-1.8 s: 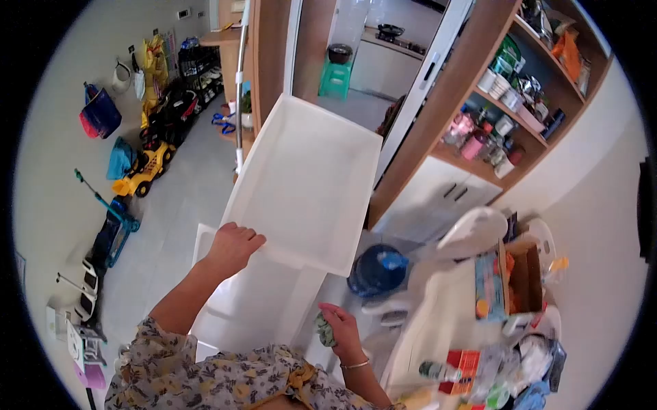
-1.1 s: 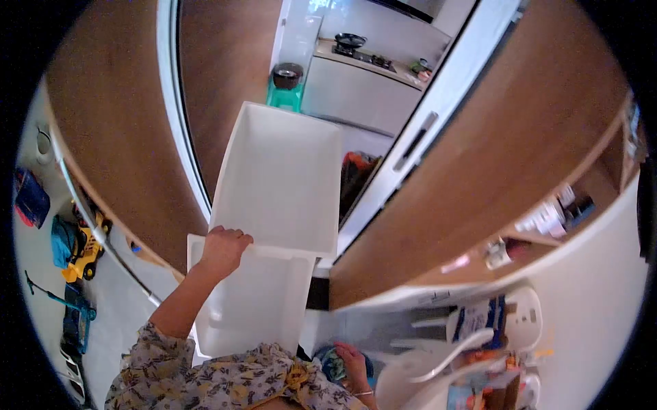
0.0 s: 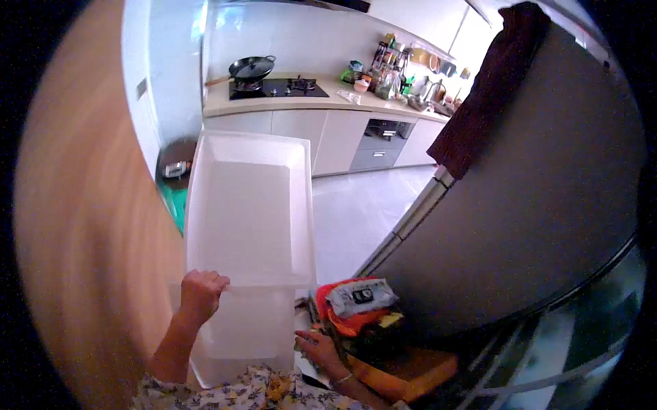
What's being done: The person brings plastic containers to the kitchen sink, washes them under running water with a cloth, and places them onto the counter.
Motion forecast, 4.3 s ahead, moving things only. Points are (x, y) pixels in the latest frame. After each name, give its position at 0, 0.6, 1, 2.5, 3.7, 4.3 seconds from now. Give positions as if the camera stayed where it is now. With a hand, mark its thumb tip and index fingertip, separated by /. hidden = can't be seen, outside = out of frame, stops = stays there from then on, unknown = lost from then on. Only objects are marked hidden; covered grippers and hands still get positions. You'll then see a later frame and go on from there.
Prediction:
white plastic container: (249, 210) (300, 133) (359, 127) (355, 105) (408, 93) (408, 93)
white plastic container: (244, 333) (259, 177) (315, 161) (435, 146) (444, 104) (418, 87)
green cloth: hidden hidden hidden (443, 161) (462, 115) (453, 114)
left hand: (219, 286)/(224, 284) (263, 141)/(264, 140) (332, 124)/(333, 117) (355, 86)/(356, 82) (439, 97)/(434, 95) (427, 80)/(423, 80)
right hand: (298, 338)/(300, 331) (284, 199)/(290, 202) (337, 171)/(340, 177) (446, 159)/(446, 159) (463, 113)/(461, 114) (452, 113)/(451, 113)

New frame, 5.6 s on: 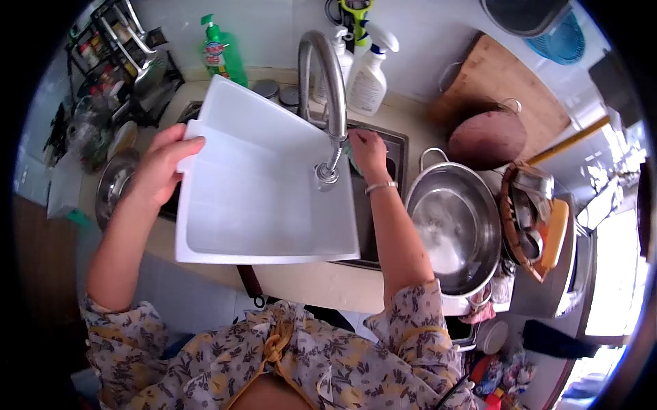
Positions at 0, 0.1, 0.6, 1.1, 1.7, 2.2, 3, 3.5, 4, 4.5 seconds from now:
white plastic container: (267, 184) (283, 184) (298, 189) (290, 179) (307, 180) (312, 181) (307, 184) (314, 186) (317, 185) (310, 184)
green cloth: (351, 156) hidden hidden hidden hidden (305, 206) (329, 236) (279, 189) (272, 196) (324, 216)
steel gooseneck faucet: (326, 67) (326, 67) (324, 69) (331, 88) stops
left hand: (200, 139)/(206, 133) (218, 144)/(222, 140) (250, 171)/(249, 170) (249, 163)/(245, 166) (281, 161)/(278, 160) (281, 163)/(278, 162) (280, 165)/(273, 161) (271, 169)/(264, 157) stops
right hand: (354, 134)/(353, 132) (341, 121)/(338, 115) (336, 112)/(334, 108) (332, 200)/(341, 187) (332, 198)/(338, 190) (301, 213)/(303, 200) (321, 243)/(314, 239) (280, 176)/(279, 165) (273, 202)/(270, 186) (327, 187)/(332, 188)

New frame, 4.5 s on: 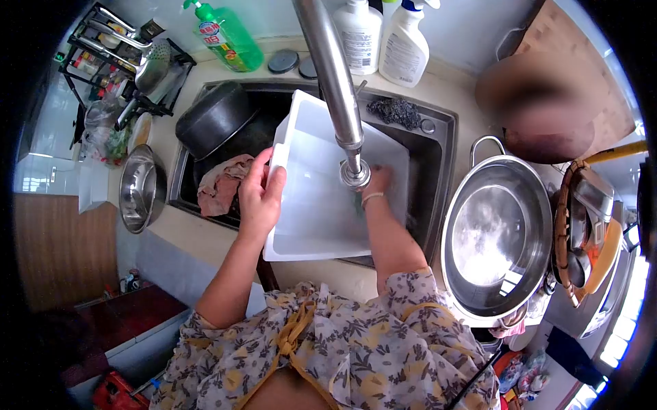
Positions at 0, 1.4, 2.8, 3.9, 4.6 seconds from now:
white plastic container: (331, 182) (333, 185) (333, 185) (300, 165) (228, 141)
green cloth: (360, 199) (347, 185) (355, 196) (403, 202) (415, 190)
steel gooseneck faucet: (331, 67) (331, 67) (331, 67) (365, 60) (382, 33)
left hand: (280, 169)/(274, 152) (350, 163)/(348, 167) (312, 170)/(323, 152) (282, 150)/(273, 125) (119, 248)/(107, 246)
right hand: (364, 167)/(370, 167) (358, 161)/(354, 157) (354, 177)/(348, 177) (396, 173)/(404, 155) (411, 161)/(423, 143)

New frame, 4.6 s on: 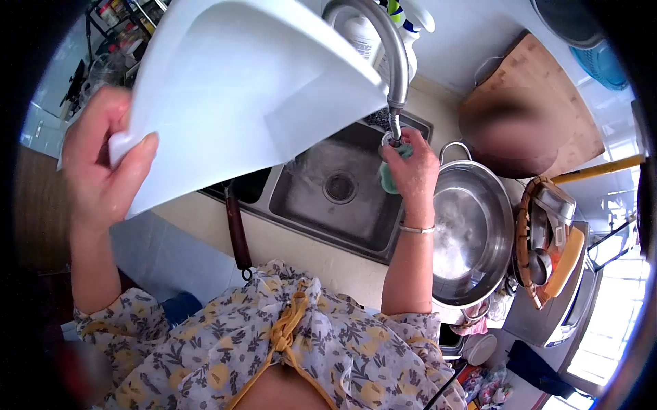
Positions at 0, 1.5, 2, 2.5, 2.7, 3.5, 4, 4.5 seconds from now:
white plastic container: (246, 97) (317, 171) (317, 169) (271, 141) (212, 127) (260, 139) (276, 143) (283, 148)
green cloth: (391, 172) (385, 171) (380, 168) (391, 174) (383, 174) (385, 174) (375, 173) (374, 173)
steel gooseneck faucet: (388, 41) (392, 34) (390, 29) (397, 42) (400, 44) (388, 28) (390, 28) (384, 23)
left hand: (143, 136)/(137, 124) (257, 188)/(254, 189) (247, 140)/(245, 128) (184, 91)/(193, 73) (120, 54)/(136, 24) (333, 211)/(343, 184) (372, 189)/(369, 185) (238, 95)/(234, 66)
right hand: (391, 147)/(403, 134) (376, 152)/(380, 140) (369, 147)/(372, 134) (386, 151)/(397, 138) (381, 148)/(393, 133) (383, 148)/(395, 134) (375, 145)/(385, 135) (366, 145)/(369, 137)

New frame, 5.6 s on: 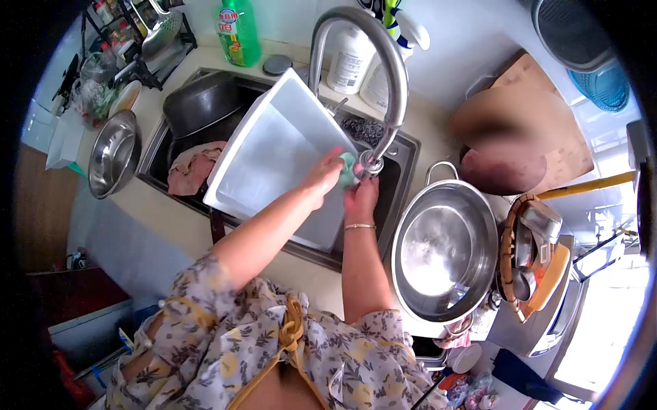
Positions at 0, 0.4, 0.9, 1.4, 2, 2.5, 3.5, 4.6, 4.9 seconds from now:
white plastic container: (282, 164) (282, 164) (292, 167) (283, 163) (274, 101) (232, 122) (261, 186) (176, 63) (191, 62)
green cloth: (348, 170) (356, 176) (351, 195) (360, 187) (377, 182) (382, 190) (359, 194) (354, 187) (359, 188)
steel gooseneck faucet: (388, 56) (388, 56) (388, 56) (388, 54) (399, 77) (394, 52) (390, 52) (389, 46) (379, 31)
left hand: (342, 163)/(342, 156) (361, 160)/(364, 168) (271, 127)/(261, 88) (265, 130)/(266, 111) (176, 109)/(182, 91) (121, 171)/(105, 181) (213, 223)/(199, 232) (95, 90)/(82, 103) (110, 103)/(103, 107)
right hand: (361, 167)/(366, 159) (355, 165)/(359, 161) (361, 183)/(377, 173) (355, 165)/(377, 148) (377, 163)/(395, 149) (379, 166)/(398, 145) (351, 168)/(359, 152) (355, 162)/(378, 148) (366, 165)/(393, 155)

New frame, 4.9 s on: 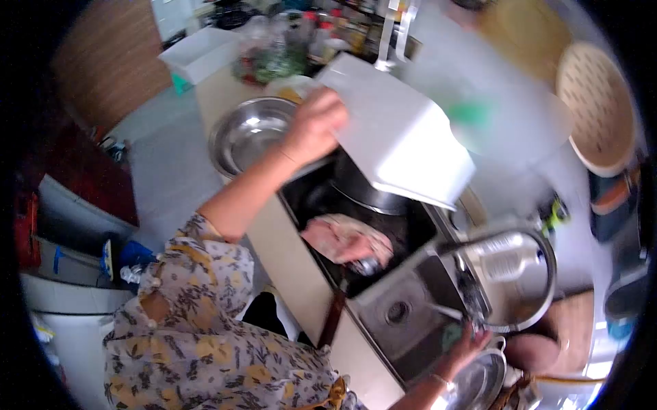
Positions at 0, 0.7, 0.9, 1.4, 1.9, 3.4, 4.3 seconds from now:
white plastic container: (200, 53) (200, 53) (200, 53) (200, 53) (206, 63) (371, 300) (420, 301)
white plastic container: (395, 133) (385, 204) stops
green cloth: (453, 334) (447, 329) (444, 323) (417, 327) (392, 326) (413, 338) (388, 349)
left hand: (338, 124)/(334, 123) (300, 165)/(300, 145) (316, 166)/(310, 155) (207, 56)/(204, 67) (197, 108)/(196, 115) (493, 300)/(487, 307) (444, 268)/(469, 239)
right hand: (469, 325)/(485, 325) (466, 314)/(481, 320) (463, 314)/(481, 321) (414, 324)/(422, 316) (410, 324)/(407, 321) (427, 331)/(430, 330) (389, 343)/(390, 340)

